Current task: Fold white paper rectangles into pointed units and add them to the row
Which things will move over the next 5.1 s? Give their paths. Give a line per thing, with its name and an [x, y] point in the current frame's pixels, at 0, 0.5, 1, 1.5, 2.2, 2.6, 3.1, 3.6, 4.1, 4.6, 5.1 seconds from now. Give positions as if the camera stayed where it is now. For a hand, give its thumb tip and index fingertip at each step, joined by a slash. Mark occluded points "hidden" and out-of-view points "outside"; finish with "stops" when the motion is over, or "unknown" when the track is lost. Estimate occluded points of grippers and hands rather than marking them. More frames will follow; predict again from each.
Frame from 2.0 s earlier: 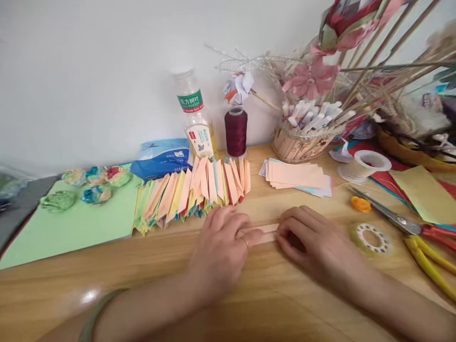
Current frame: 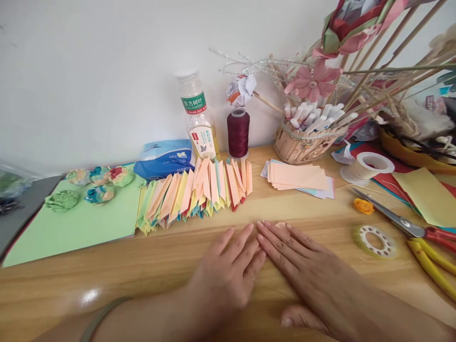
folded peach paper strip: [261, 240] [268, 240] [269, 240] [269, 239] [270, 240] [270, 240] [267, 244] [263, 238] [260, 239] [267, 242] [273, 262]
left hand: [258, 268]/[264, 252] [255, 267]/[263, 253] [256, 266]/[265, 252] [255, 266]/[264, 253] [256, 266]/[263, 253] [257, 268]/[264, 254] [256, 258]/[264, 254] [254, 241]/[254, 245] [243, 238]/[246, 242] [253, 243]/[253, 249] [267, 268]/[271, 276]
right hand: [275, 325]/[256, 243] [299, 296]/[275, 232] [296, 247]/[271, 238] [317, 229]/[290, 229] [322, 229]/[297, 227] [317, 230]/[296, 233] [285, 251]/[274, 245] [278, 236]/[277, 241] [273, 227]/[279, 232] [274, 244]/[273, 243] [289, 263]/[291, 268]

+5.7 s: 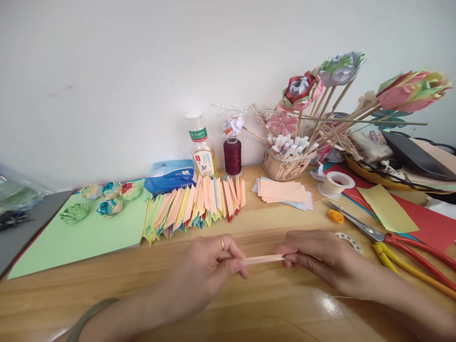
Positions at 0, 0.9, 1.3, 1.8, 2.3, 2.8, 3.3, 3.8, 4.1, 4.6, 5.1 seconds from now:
folded peach paper strip: [263, 258] [183, 192] [192, 195] [194, 195] [198, 188] [196, 192] stops
stack of peach paper rectangles: [282, 191] [277, 190] [278, 192] [282, 188] [278, 192] [278, 189] [284, 183] [288, 181] [290, 186] [287, 189] [305, 178]
stack of white paper rectangles: [299, 204] [299, 204] [299, 204] [299, 204] [299, 204] [299, 204] [278, 203] [285, 200] [289, 211] [282, 209] [274, 188]
left hand: [240, 259]/[245, 271] [185, 199]/[186, 187] [201, 232]/[222, 209] [206, 220]/[214, 225] [196, 201]/[206, 206] [253, 229]/[259, 223] [263, 217]/[269, 213] [273, 197]/[279, 189] [273, 198]/[279, 190] [270, 202]/[277, 192] [264, 191]/[261, 195]
right hand: [288, 255]/[276, 262] [287, 206]/[287, 190] [286, 205]/[289, 192] [300, 195]/[295, 192] [284, 203]/[286, 190] [292, 197]/[285, 194] [296, 192]/[289, 200] [300, 192]/[288, 196] [289, 202]/[290, 196] [287, 201]/[281, 202] [311, 184]/[301, 196]

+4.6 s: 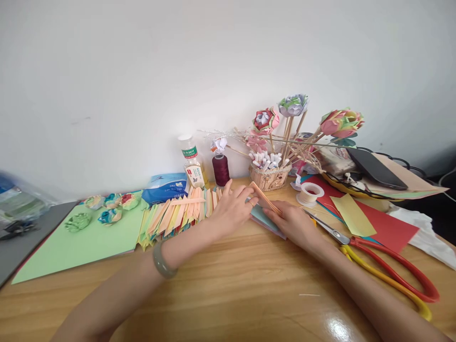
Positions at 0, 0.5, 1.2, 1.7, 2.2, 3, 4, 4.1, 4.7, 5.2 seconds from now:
stack of peach paper rectangles: [265, 198] [278, 188] [268, 191] [281, 187] [285, 184] [271, 214] hidden hidden hidden hidden
stack of white paper rectangles: [262, 216] [255, 197] [250, 197] [238, 180] [263, 227] [270, 229] [270, 202] stops
white paper rectangle: hidden hidden hidden hidden hidden hidden [270, 201] [268, 200] [264, 199] [245, 242]
left hand: [251, 210]/[257, 201] [245, 200]/[243, 203] [257, 199]/[253, 189] [234, 186]/[234, 175] [251, 227]/[267, 216] [249, 223]/[265, 198] [231, 188]/[244, 174] [231, 194]/[245, 196] [253, 212]/[258, 206] [234, 250]/[237, 247]
right hand: [264, 209]/[262, 210] [281, 193]/[277, 204] [267, 204]/[261, 188] [283, 193]/[275, 188] [291, 191]/[290, 190] [273, 230]/[262, 214] [282, 198]/[271, 188] [283, 199]/[270, 191] [267, 213]/[266, 203] [267, 247]/[257, 243]

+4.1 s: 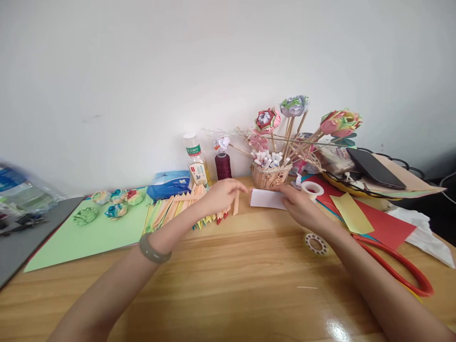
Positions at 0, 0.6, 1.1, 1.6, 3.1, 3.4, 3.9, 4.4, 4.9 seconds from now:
white paper rectangle: [269, 198] [265, 197] [246, 236] [228, 265] [233, 263] [234, 262] [230, 255] [224, 243] [223, 247]
left hand: [232, 191]/[246, 193] [254, 208]/[259, 203] [235, 243]/[238, 240] [209, 272]/[214, 281] [210, 268]/[222, 263] [228, 271]/[240, 264] [226, 265]/[237, 258] [203, 261]/[214, 250] [191, 261]/[208, 254]
right hand: [283, 197]/[270, 188] [267, 210]/[266, 200] [267, 240]/[257, 237] [248, 262]/[242, 266] [249, 251]/[249, 252] [249, 251]/[252, 255] [252, 273]/[238, 261] [250, 257]/[236, 247] [262, 257]/[243, 249]

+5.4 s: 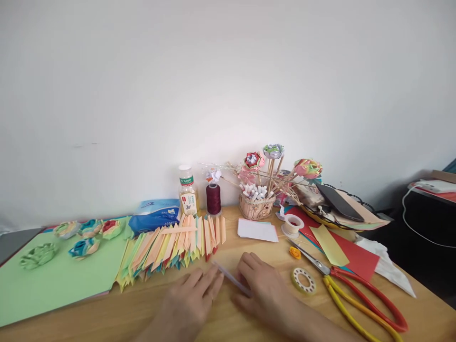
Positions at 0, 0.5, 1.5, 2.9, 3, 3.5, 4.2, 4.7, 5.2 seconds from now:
white paper rectangle: [232, 279] [227, 278] [221, 282] [221, 279] [221, 279] [222, 279] [222, 280] [223, 280] [231, 316]
left hand: [209, 286]/[221, 273] [226, 293]/[234, 288] [214, 290]/[222, 255] [204, 305]/[213, 280] [202, 303]/[209, 287] [206, 329]/[213, 307] [204, 335]/[215, 309] [203, 328]/[212, 307] [214, 303]/[217, 287]
right hand: [238, 289]/[240, 282] [227, 314]/[238, 307] [228, 292]/[218, 277] [223, 297]/[223, 307] [223, 296]/[225, 305] [223, 293]/[226, 306] [224, 293]/[226, 302] [231, 298]/[217, 305] [218, 301]/[217, 318]

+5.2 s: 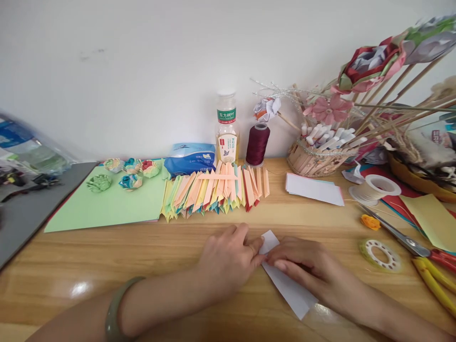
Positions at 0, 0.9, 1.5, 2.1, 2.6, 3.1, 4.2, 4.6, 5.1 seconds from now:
white paper rectangle: [286, 276] [287, 276] [285, 277] [284, 277] [286, 276] [276, 243] [271, 235] [271, 234] [276, 234]
left hand: [261, 255]/[262, 241] [268, 250]/[260, 242] [267, 242]/[258, 242] [265, 243]/[261, 242] [263, 244]/[264, 240] [266, 238]/[268, 235] [259, 263]/[257, 276] [264, 261]/[265, 262] [261, 265]/[259, 259]
right hand: [275, 262]/[269, 274] [285, 251]/[272, 246] [288, 254]/[273, 248] [286, 255]/[273, 251] [294, 252]/[282, 256] [293, 255]/[288, 266] [279, 248]/[282, 257] [278, 248]/[282, 254] [293, 267]/[278, 262]

